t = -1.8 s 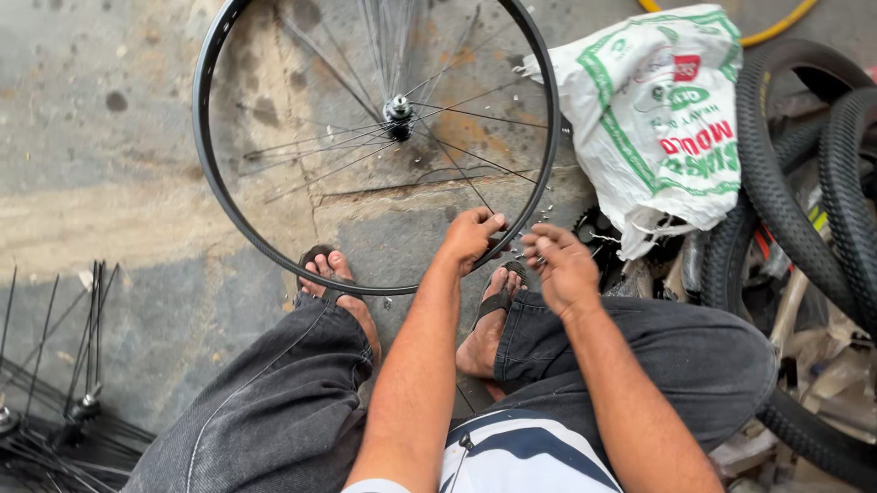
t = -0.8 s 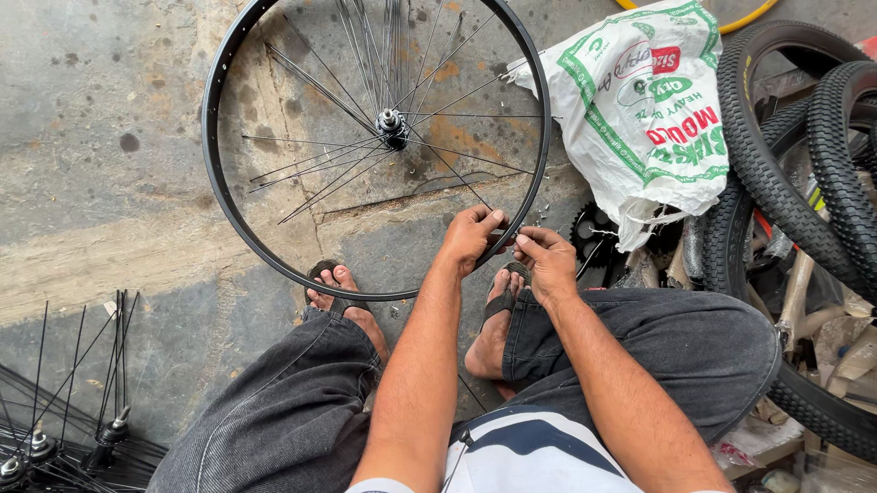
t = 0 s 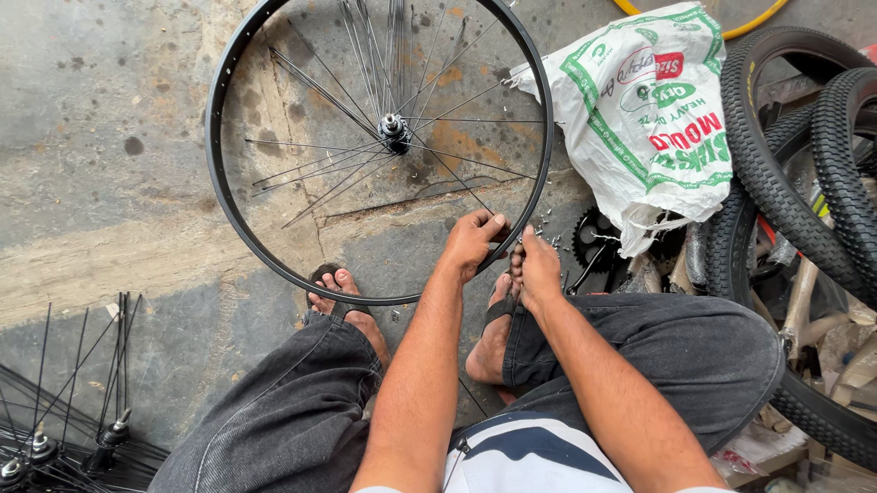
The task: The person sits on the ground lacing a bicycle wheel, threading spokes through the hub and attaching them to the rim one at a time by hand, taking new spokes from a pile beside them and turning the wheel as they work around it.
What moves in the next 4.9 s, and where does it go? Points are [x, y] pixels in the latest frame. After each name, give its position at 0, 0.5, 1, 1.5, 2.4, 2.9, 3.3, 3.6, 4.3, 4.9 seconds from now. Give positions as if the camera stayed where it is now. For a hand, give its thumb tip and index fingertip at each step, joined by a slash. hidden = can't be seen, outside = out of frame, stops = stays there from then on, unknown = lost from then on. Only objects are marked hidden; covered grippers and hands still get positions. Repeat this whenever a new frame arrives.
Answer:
black bicycle wheel with hub and spokes: [388, 131] [391, 129] [391, 128] [391, 131] [385, 131] [400, 117] [403, 111] [380, 138] [363, 117] [363, 127]
left hand: [500, 216]/[507, 225] [505, 214]/[509, 223] [509, 215]/[508, 224] [503, 218]/[501, 222] [512, 227]/[504, 229] [504, 191]/[490, 200] [365, 147]/[367, 141] [394, 189]/[389, 194] [331, 106]/[330, 99] [334, 116]/[328, 109]
right hand: [527, 227]/[518, 245] [530, 225]/[518, 243] [530, 226]/[518, 244] [522, 232]/[510, 232] [527, 220]/[514, 239] [532, 206]/[521, 221] [528, 194]/[523, 209] [515, 202]/[514, 211] [496, 180]/[494, 195] [495, 188]/[493, 202]

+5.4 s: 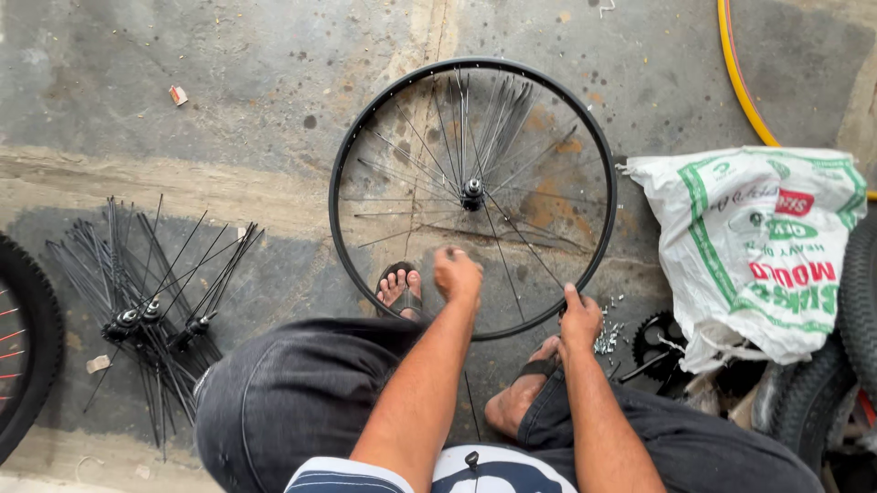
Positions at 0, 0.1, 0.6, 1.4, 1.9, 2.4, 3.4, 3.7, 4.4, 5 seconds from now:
black bicycle wheel with hub and spokes: [473, 196] [475, 201] [488, 196] [477, 181] stops
left hand: [458, 240]/[454, 244] [494, 262]/[502, 274] [543, 305]/[542, 306] [564, 274]/[565, 275] [564, 277]/[565, 280] [565, 276]/[565, 280] [575, 284]/[577, 286] [576, 278]/[573, 283] stops
right hand: [569, 282]/[564, 294] [573, 291]/[569, 302] [608, 265]/[604, 274] [606, 302]/[605, 303] [585, 307]/[585, 302] [574, 295]/[586, 291] [575, 290]/[579, 284] [576, 290]/[581, 281] [589, 290]/[593, 286] [588, 285]/[580, 283]

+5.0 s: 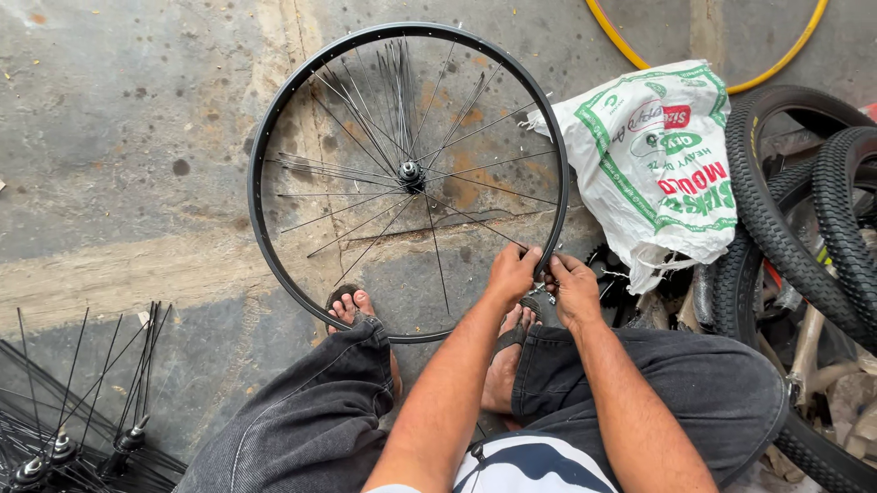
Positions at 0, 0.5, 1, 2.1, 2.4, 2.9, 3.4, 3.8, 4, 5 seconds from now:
left hand: [539, 245]/[533, 257] [537, 250]/[531, 253] [513, 241]/[498, 243] [512, 260]/[506, 263] [510, 262]/[504, 265] [510, 263]/[504, 265] [512, 263]/[508, 266] [528, 273]/[515, 262] [532, 273]/[521, 254] [530, 267]/[511, 251]
right hand: [550, 251]/[541, 251] [544, 258]/[536, 254] [541, 258]/[534, 260] [526, 292]/[529, 284] [521, 289]/[531, 281] [516, 291]/[526, 285] [516, 290]/[527, 281] [526, 284]/[534, 270] [532, 281]/[538, 268] [551, 267]/[541, 264]

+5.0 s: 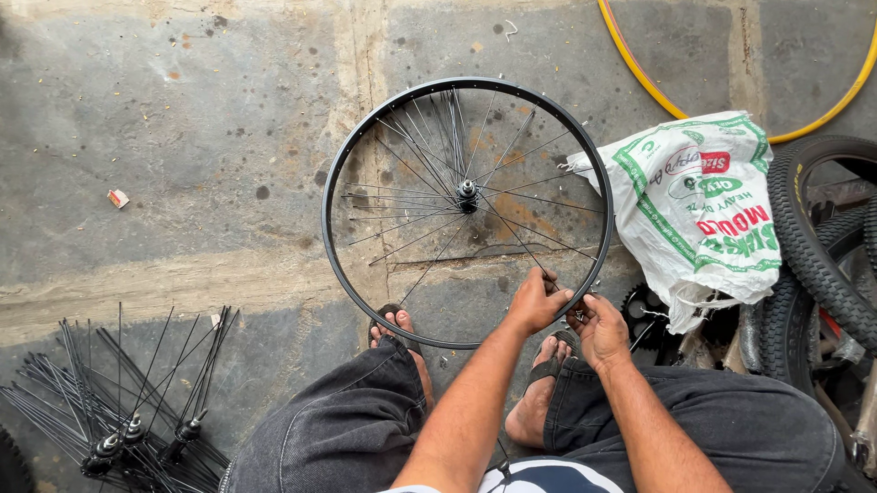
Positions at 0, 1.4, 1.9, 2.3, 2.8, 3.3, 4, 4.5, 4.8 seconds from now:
black bicycle wheel with hub and spokes: [467, 204] [469, 203] [469, 201] [470, 192] [473, 189] [458, 232] [453, 221] [458, 230] [466, 238]
left hand: [570, 294]/[552, 280] [569, 296]/[551, 284] [571, 293]/[555, 280] [463, 238]/[444, 223] [471, 195]/[457, 187] [472, 249]/[467, 250] [421, 216]/[427, 210] [453, 260]/[434, 264] [530, 292]/[535, 303]
right hand: [590, 295]/[580, 292] [596, 292]/[585, 294] [591, 288]/[582, 292] [583, 275]/[578, 282] [569, 278]/[570, 284] [577, 280]/[573, 288] [561, 276]/[558, 283] [564, 286]/[565, 298] [576, 294]/[578, 303]

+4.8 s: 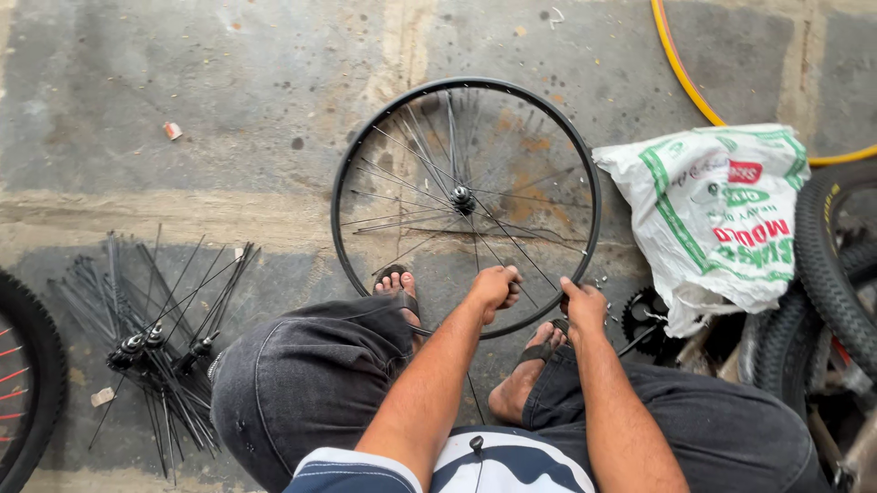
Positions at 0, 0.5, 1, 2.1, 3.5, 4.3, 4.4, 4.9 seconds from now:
black bicycle wheel with hub and spokes: [465, 204] [466, 188] [468, 184] stops
left hand: [519, 265]/[523, 278] [548, 272]/[551, 279] [557, 266]/[558, 275] [558, 267]/[559, 276] [563, 262]/[562, 275] [563, 270]/[563, 268] [561, 267]/[563, 266] [549, 272]/[553, 271]
right hand: [563, 273]/[563, 283] [595, 284]/[597, 273] [580, 285]/[580, 284] [561, 280]/[571, 272] [573, 268]/[568, 263] [575, 266]/[574, 266] [577, 263]/[575, 264] [556, 271]/[560, 268]

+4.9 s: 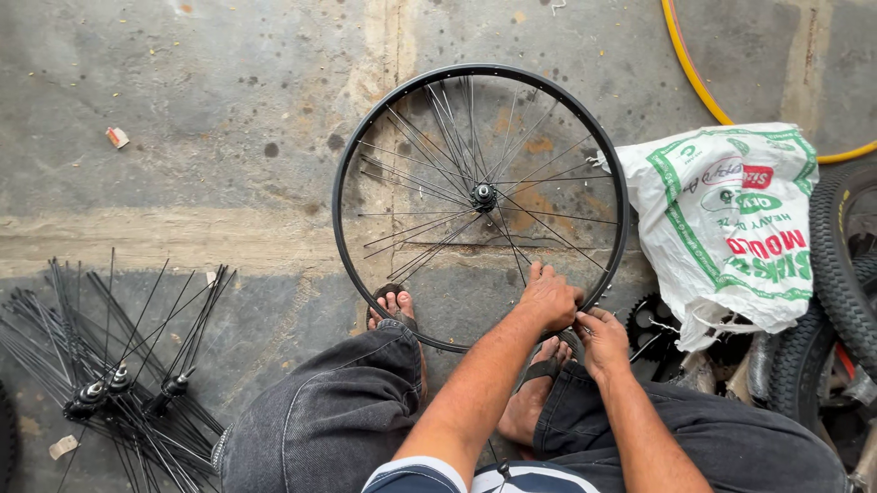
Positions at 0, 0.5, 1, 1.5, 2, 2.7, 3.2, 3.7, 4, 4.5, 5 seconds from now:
left hand: [574, 310]/[576, 307] [584, 304]/[582, 298] [582, 303]/[576, 301] [583, 306]/[577, 301] [584, 307]/[577, 303] [582, 310]/[579, 306] [564, 264]/[534, 246] [564, 321]/[561, 328] [584, 309]/[584, 311] [585, 302]/[584, 303] [588, 308]/[584, 304]
right hand: [582, 308]/[584, 303] [586, 306]/[589, 299] [592, 311]/[589, 303] [592, 311]/[591, 302] [596, 312]/[594, 303] [597, 319]/[593, 306] [597, 319]/[595, 308] [618, 314]/[628, 312] [609, 351]/[610, 342] [593, 323]/[608, 314] [591, 321]/[606, 312]

